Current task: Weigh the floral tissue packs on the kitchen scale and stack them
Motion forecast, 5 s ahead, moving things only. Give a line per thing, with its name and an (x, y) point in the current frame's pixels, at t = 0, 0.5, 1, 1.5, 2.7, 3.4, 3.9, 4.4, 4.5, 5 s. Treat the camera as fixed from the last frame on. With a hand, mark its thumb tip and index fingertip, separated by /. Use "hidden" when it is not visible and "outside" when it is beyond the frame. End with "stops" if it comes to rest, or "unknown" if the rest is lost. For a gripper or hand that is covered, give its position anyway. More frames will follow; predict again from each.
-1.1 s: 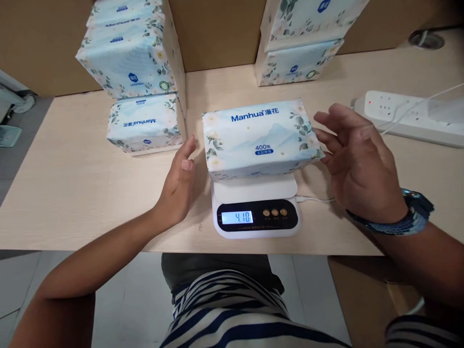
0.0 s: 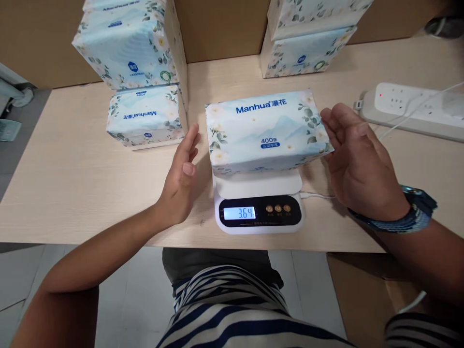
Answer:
floral tissue pack: (266, 131) (266, 131) (266, 131) (266, 131) (106, 104) (113, 83) stops
floral tissue pack: (319, 15) (319, 15) (319, 15) (319, 15) (319, 15) (319, 15) (319, 15) hidden hidden (263, 132)
left hand: (184, 166)/(199, 124) (183, 164)/(196, 123) (183, 164)/(198, 126) (177, 166)/(180, 120) outside/(77, 78) (6, 146)/(34, 118) outside outside unknown
right hand: (354, 127)/(328, 106) (334, 134)/(321, 110) (338, 136)/(324, 110) (378, 126)/(374, 90) (127, 31)/(107, 69) (240, 36)/(207, 77) unknown

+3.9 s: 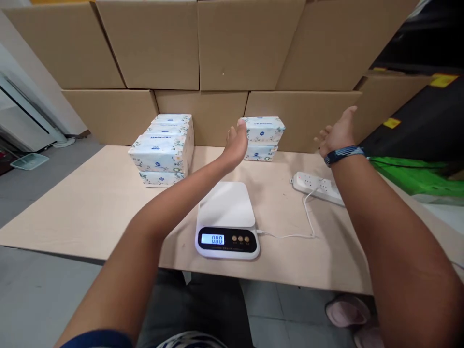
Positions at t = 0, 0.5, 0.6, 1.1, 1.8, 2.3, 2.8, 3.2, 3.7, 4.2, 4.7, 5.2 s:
floral tissue pack: (262, 130) (268, 106) (273, 106) (234, 186) stops
left hand: (234, 118)/(230, 121) (231, 106)/(244, 101) (223, 104)/(239, 93) (184, 190)/(210, 184) (181, 207)/(203, 188) (180, 205)/(201, 184) (197, 214)/(201, 181) (200, 219)/(203, 185) (200, 217)/(203, 184) stops
right hand: (355, 98)/(310, 104) (321, 89)/(270, 108) (350, 111)/(281, 114) (253, 207)/(250, 182) (257, 210)/(261, 184) (258, 213)/(269, 181) (257, 224)/(274, 176) (257, 225)/(277, 176) (256, 225)/(279, 175) (256, 223)/(272, 176) stops

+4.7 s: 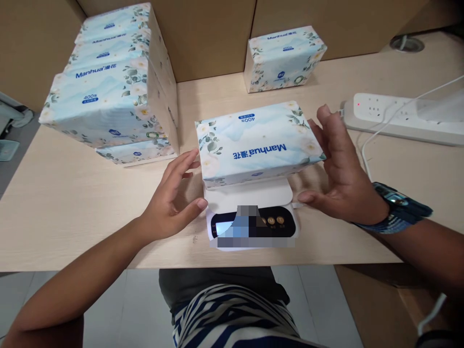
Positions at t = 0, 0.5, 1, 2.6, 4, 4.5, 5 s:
floral tissue pack: (257, 144) (257, 144) (257, 144) (224, 170) (129, 174) stops
floral tissue pack: (285, 59) (285, 59) (285, 59) (285, 59) (285, 59) (271, 56) outside
left hand: (205, 206)/(199, 152) (205, 205)/(196, 151) (205, 205)/(197, 151) (86, 288)/(136, 153) (167, 228)/(152, 247) unknown

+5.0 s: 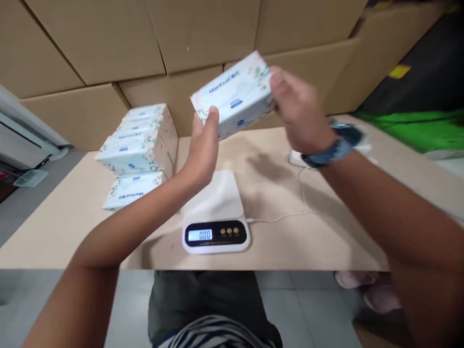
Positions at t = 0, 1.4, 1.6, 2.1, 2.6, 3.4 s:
floral tissue pack: (234, 96) (211, 187) (213, 184) (212, 182) (206, 180) (202, 180)
right hand: (262, 86)/(247, 90) (226, 205)/(235, 173) (227, 203)/(234, 170) (227, 205)/(235, 170) (228, 204)/(239, 167) (229, 218)/(242, 166)

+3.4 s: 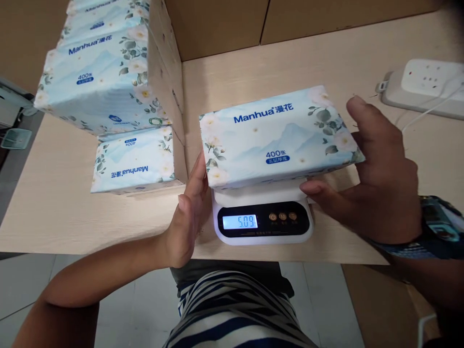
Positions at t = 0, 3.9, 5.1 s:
floral tissue pack: (277, 138) hidden (101, 162)

